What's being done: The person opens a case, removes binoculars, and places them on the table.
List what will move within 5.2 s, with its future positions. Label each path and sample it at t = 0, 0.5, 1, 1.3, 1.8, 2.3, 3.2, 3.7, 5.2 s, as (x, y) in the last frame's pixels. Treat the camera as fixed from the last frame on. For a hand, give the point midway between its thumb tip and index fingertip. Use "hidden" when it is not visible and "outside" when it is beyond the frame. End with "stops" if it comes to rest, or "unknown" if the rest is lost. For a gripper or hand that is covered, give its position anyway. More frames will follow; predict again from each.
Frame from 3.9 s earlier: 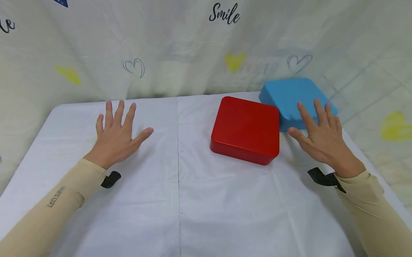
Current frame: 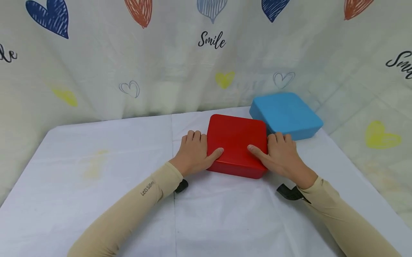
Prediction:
red square tin lid: (237, 141) (230, 143) (221, 145) (215, 147) (206, 149) (200, 148) (196, 148) (180, 152) (144, 165)
red square tin base: (235, 171) (229, 174) (221, 176) (216, 178) (209, 180) (203, 180) (201, 178) (184, 184) (148, 200)
left hand: (218, 149) (210, 154) (203, 158) (197, 161) (189, 164) (182, 164) (178, 164) (161, 167) (124, 183)
right hand: (266, 147) (259, 149) (250, 150) (244, 150) (235, 151) (228, 150) (224, 148) (209, 154) (175, 166)

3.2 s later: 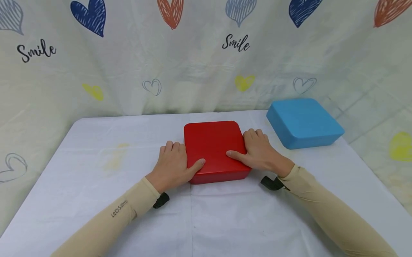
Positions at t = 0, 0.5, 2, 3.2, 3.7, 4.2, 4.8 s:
red square tin lid: (216, 147) (200, 150) (166, 161) (154, 171) (153, 175) (154, 174) (154, 181)
red square tin base: (219, 177) (203, 181) (169, 194) (157, 206) (154, 210) (155, 210) (154, 219)
left hand: (198, 161) (182, 163) (147, 177) (132, 182) (132, 177) (130, 173) (131, 177)
right hand: (242, 149) (228, 154) (195, 163) (186, 174) (186, 178) (185, 170) (187, 179)

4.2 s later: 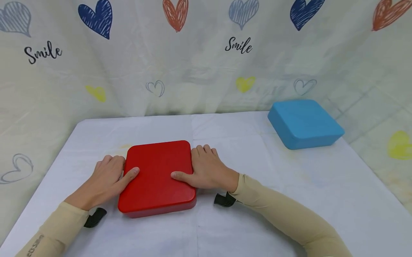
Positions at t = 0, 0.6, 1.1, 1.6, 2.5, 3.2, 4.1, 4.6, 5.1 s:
red square tin lid: (158, 174) (159, 181) (158, 182) stops
red square tin base: (160, 209) (159, 218) (158, 220) (158, 221) (158, 220) (158, 223) stops
left hand: (135, 173) (136, 177) (136, 167) (137, 160) (138, 163) stops
right hand: (189, 170) (192, 178) (198, 177) (197, 161) stops

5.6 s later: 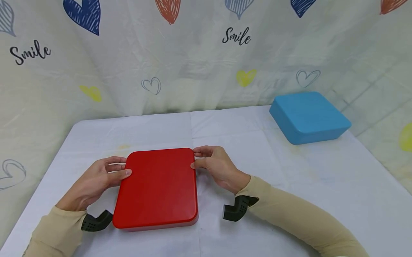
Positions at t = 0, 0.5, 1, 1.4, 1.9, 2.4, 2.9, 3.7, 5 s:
left hand: (134, 166) (132, 167) (133, 169) (134, 168) (135, 169) (133, 170) (134, 170) (130, 181) (130, 183)
right hand: (197, 158) (197, 157) (199, 159) (197, 161) (198, 161) (196, 161) (195, 161) (196, 161) (197, 169)

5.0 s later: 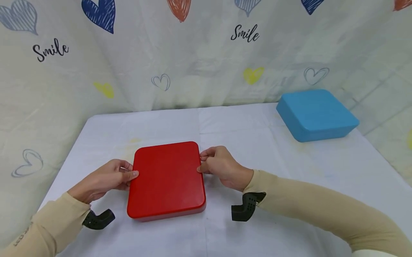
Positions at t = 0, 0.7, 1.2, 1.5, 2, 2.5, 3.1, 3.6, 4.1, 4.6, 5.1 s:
left hand: (142, 175) (142, 175) (142, 175) (143, 167) (144, 154) (143, 155) (141, 157) stops

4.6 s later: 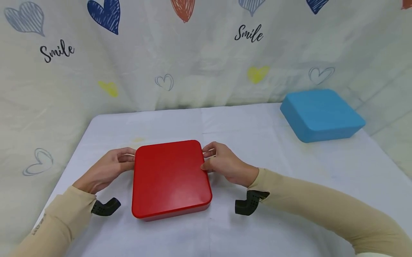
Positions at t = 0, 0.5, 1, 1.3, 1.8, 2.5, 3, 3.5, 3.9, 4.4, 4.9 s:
red square tin lid: (171, 178) (171, 178) (171, 178) (171, 178) (169, 178) (173, 165) (171, 158) (171, 149) (170, 142) (169, 135) (170, 128)
left hand: (146, 161) (145, 159) (144, 159) (144, 158) (142, 155) (141, 143) (142, 138) (143, 129) (144, 125) (144, 120) (146, 112)
right hand: (206, 159) (205, 157) (204, 156) (205, 157) (206, 155) (208, 142) (207, 136) (206, 128) (204, 123) (202, 116) (201, 112)

